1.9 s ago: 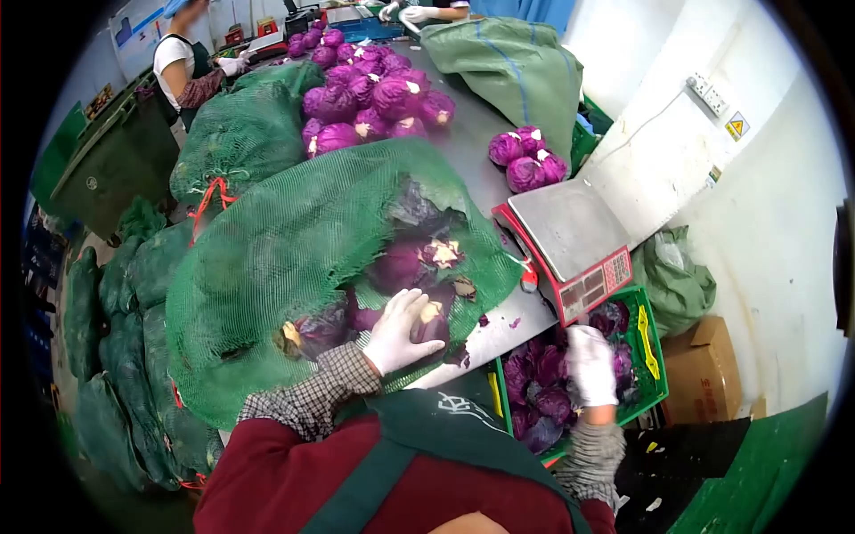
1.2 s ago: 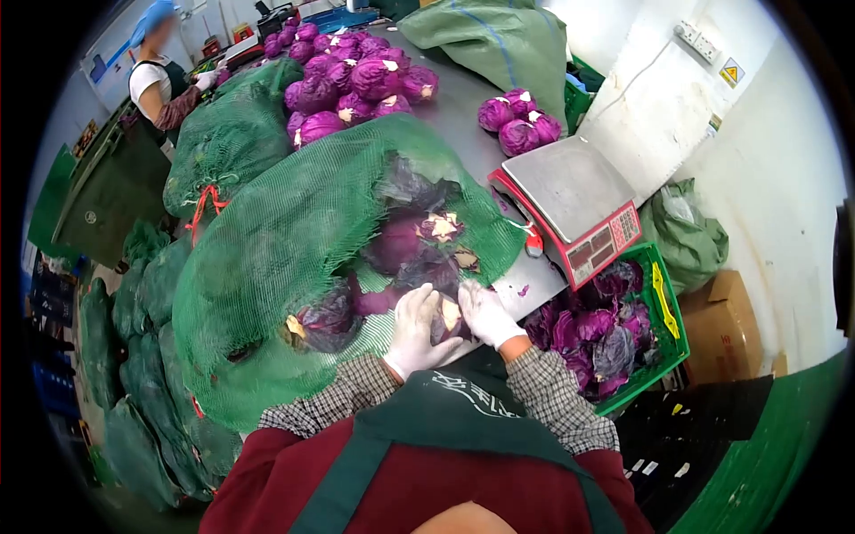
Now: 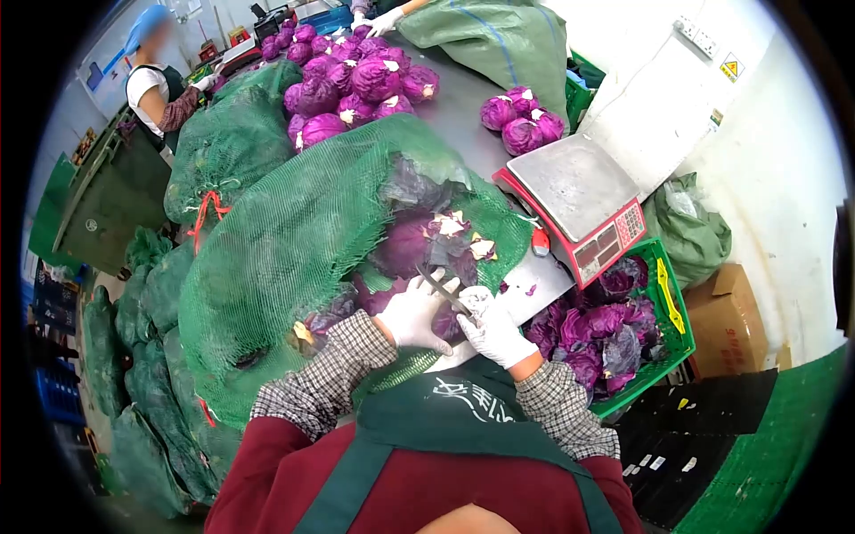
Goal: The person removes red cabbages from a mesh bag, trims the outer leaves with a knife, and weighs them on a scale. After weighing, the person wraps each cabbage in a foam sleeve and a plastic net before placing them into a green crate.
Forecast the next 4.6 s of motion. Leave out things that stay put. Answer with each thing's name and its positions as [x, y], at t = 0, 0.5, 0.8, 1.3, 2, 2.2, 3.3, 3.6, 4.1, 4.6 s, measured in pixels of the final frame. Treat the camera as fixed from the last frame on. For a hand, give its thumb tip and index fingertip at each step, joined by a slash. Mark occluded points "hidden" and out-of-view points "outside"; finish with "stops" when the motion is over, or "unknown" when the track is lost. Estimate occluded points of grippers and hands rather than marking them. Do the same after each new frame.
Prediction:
red cabbage: [438, 315] [437, 295] [433, 294] [433, 314] [458, 302] [460, 305] [437, 315] [418, 312] [421, 295] [433, 310]
curved knife with wooden handle: [445, 292] hidden hidden hidden hidden hidden [488, 275] [565, 330] [495, 280] [456, 289]
outer cabbage leaf: hidden hidden hidden hidden hidden hidden [460, 293] [530, 292] [645, 320] [645, 320]
left hand: [449, 354]/[452, 280] [441, 332]/[427, 260] [428, 296]/[432, 271] [409, 294]/[448, 323] [471, 329]/[448, 270] [472, 327]/[444, 271] [448, 352]/[430, 291] [425, 343]/[401, 287] [415, 296]/[409, 272] [441, 318]/[422, 283]
right hand: [461, 320]/[457, 304] [513, 327]/[508, 320] [540, 315]/[544, 297] [452, 322]/[460, 290] [480, 305]/[478, 286] [483, 303]/[481, 287] [480, 284]/[482, 282] [588, 290]/[581, 298] [487, 316]/[489, 301] [453, 322]/[464, 306]

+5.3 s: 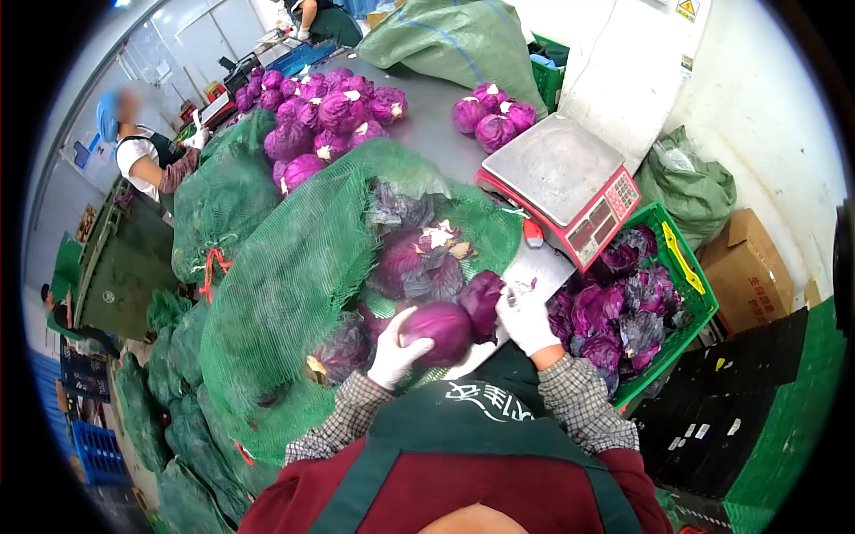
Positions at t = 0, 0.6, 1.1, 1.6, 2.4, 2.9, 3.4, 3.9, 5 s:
red cabbage: [436, 334] [420, 291] [449, 325] [458, 333] [424, 341] [433, 313] [448, 315] [432, 296] [438, 292]
curved knife with wooden handle: [471, 294] [501, 289] [489, 312] [493, 313] [498, 315] [527, 307] [559, 298] [593, 287] [556, 294]
left hand: [428, 341]/[414, 308] [342, 278]/[407, 251] [452, 359]/[434, 285] [476, 358]/[442, 302] [431, 364]/[410, 314] [436, 341]/[416, 276] [458, 344]/[436, 280] [422, 308]/[409, 265] [401, 285]/[445, 256]
right hand: [505, 299]/[506, 295] [476, 314]/[467, 277] [478, 332]/[474, 305] [484, 351]/[471, 321] [501, 302]/[493, 320] [536, 312]/[543, 284] [478, 334]/[483, 321] [582, 312]/[588, 303] [560, 312]/[569, 294]

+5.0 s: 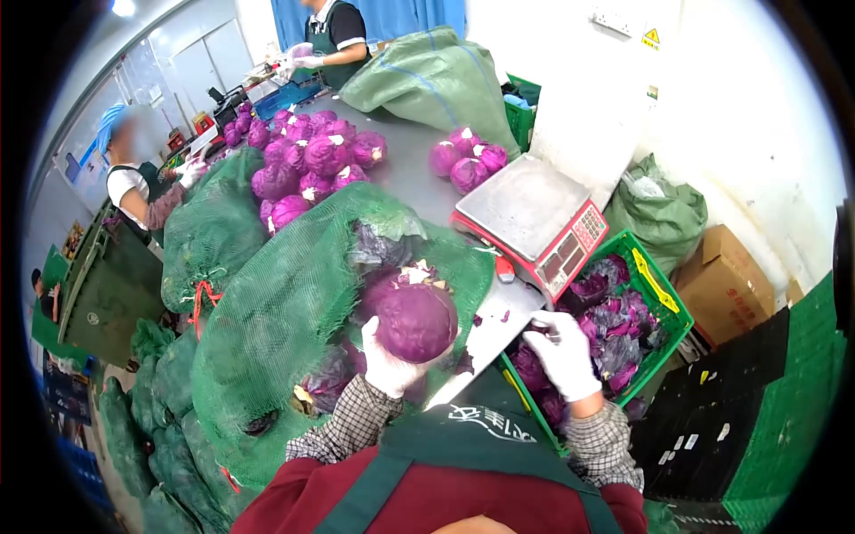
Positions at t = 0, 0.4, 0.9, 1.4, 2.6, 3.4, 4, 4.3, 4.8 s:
red cabbage: [415, 322] [415, 334] [429, 356] [452, 313] [507, 194] stops
curved knife with wooden handle: [523, 320] [506, 323] [582, 317] [509, 342] [511, 375] [501, 325] [616, 342] [608, 311] [515, 319]
left hand: [383, 316]/[421, 290] [386, 306]/[431, 294] [427, 328]/[468, 333] [425, 304]/[454, 283] [519, 190]/[501, 147] [525, 198]/[513, 146] [454, 220]/[445, 170] [364, 280]/[353, 247] [391, 360]/[375, 337]
right hand: [530, 337]/[537, 321] [490, 329]/[490, 321] [562, 319]/[562, 309] [481, 358]/[496, 319] [496, 390]/[487, 387] [488, 341]/[484, 337] [603, 339]/[602, 336] [594, 315]/[594, 312] [505, 343]/[502, 336]

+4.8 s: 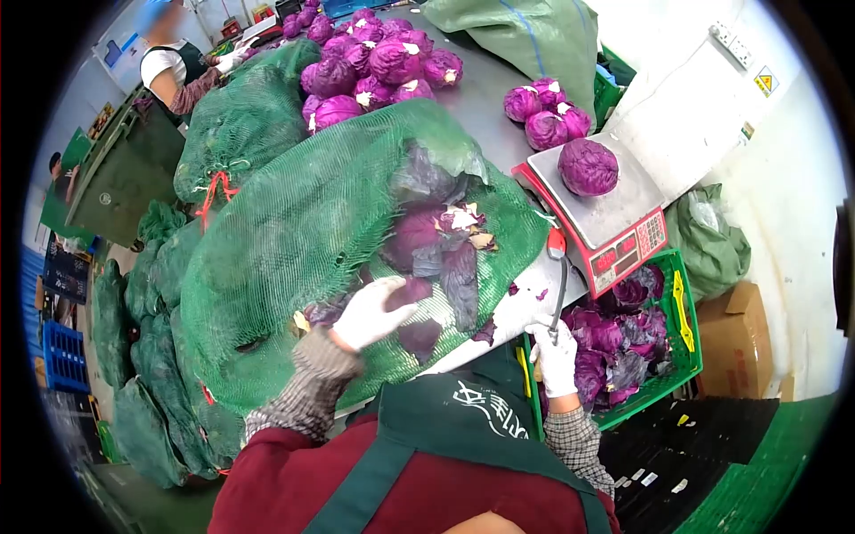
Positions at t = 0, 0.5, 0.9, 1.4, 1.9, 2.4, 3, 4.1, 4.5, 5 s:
curved knife with wooden handle: [557, 307] [565, 327] [562, 330] [617, 417] [640, 358] [666, 366] [671, 364] [638, 358] [641, 387] [623, 378]
large purple cabbage leaf: hidden hidden hidden [609, 338] [616, 347] [631, 345] [623, 342] [604, 345] [588, 372] [604, 160]
small purple cabbage leaf piece: [409, 292] [403, 283] [518, 312] hidden hidden hidden hidden hidden hidden hidden
left hand: [412, 312]/[401, 279] [389, 258]/[407, 250] [516, 309]/[522, 292] [546, 361]/[551, 337] [526, 368]/[532, 353] [599, 345]/[609, 332] [591, 340]/[610, 320] [618, 325]/[628, 328] [609, 359]/[615, 353] [613, 167]/[611, 164]
right hand: [538, 329]/[537, 320] [545, 342]/[544, 332] [541, 352]/[539, 342] [623, 396]/[626, 392] [622, 352]/[629, 347] [631, 383]/[640, 370] [639, 378]/[643, 367] [610, 364]/[617, 346] [635, 380]/[628, 368] [619, 378]/[602, 364]

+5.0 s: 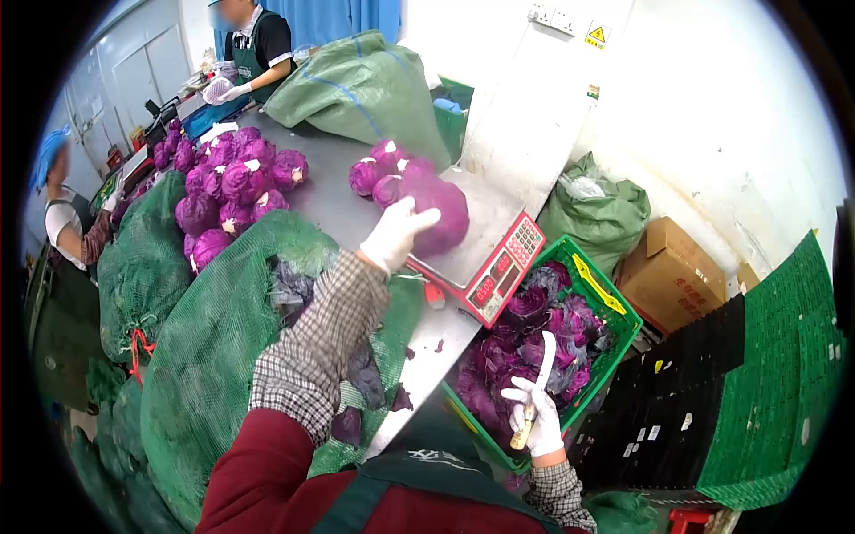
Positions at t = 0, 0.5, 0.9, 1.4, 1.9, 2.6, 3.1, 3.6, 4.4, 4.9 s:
curved knife with wooden handle: [538, 387] [525, 382] [504, 384] [491, 384] [407, 317] stops
green woven sack with blue stripes: [358, 93] [358, 93] [358, 93] [358, 93] [358, 93] [358, 93] [358, 93] [362, 104] [356, 105] [370, 116]
left hand: [436, 214]/[438, 210] [400, 194]/[384, 194] [401, 180]/[386, 169] [417, 196]/[400, 175] [396, 277]/[382, 244] [350, 182]/[333, 167] [359, 119]/[344, 93] [367, 143]/[361, 138] [370, 135]/[367, 139] [355, 107]/[356, 98]
right hand: [538, 388]/[516, 382] [522, 383]/[503, 379] [498, 387]/[485, 383] [478, 397]/[479, 388] [422, 343]/[417, 314] [458, 232]/[449, 226] [547, 201]/[538, 205] [540, 207]/[535, 213] [400, 122]/[395, 117] [426, 134]/[416, 134]

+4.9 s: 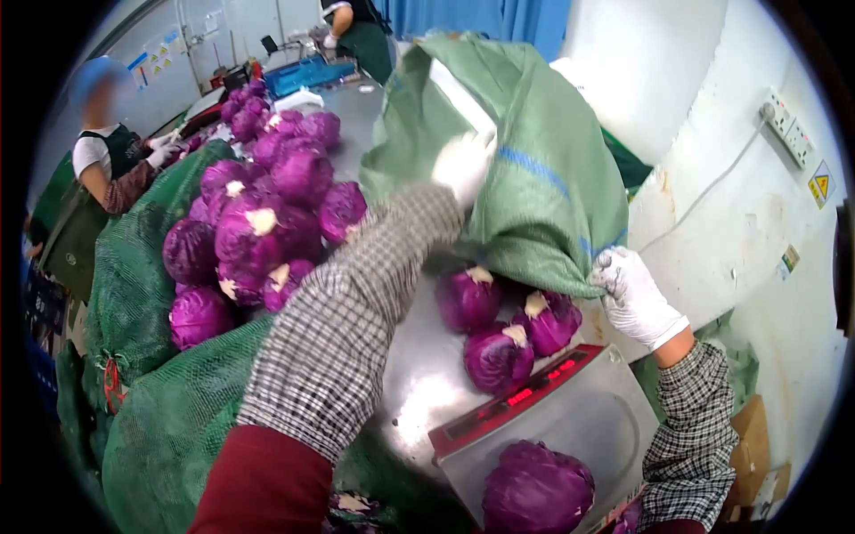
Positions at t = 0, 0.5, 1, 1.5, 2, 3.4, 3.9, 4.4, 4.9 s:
green woven sack with blue stripes: [508, 167] [514, 175] [517, 176] [486, 175] [500, 166] stops
bunch of white foam sleeves: [461, 96] [446, 117] [410, 157] [287, 222] [158, 192] [317, 293] stops
left hand: [489, 158]/[495, 138] [491, 191]/[492, 182] [451, 204]/[450, 202] [327, 309]/[314, 308] [175, 279]/[181, 282] outside outside outside outside
right hand: [607, 292]/[589, 286] [618, 289]/[597, 274] [585, 281]/[571, 278] [605, 291]/[604, 257] [706, 504]/[710, 473] outside outside outside outside

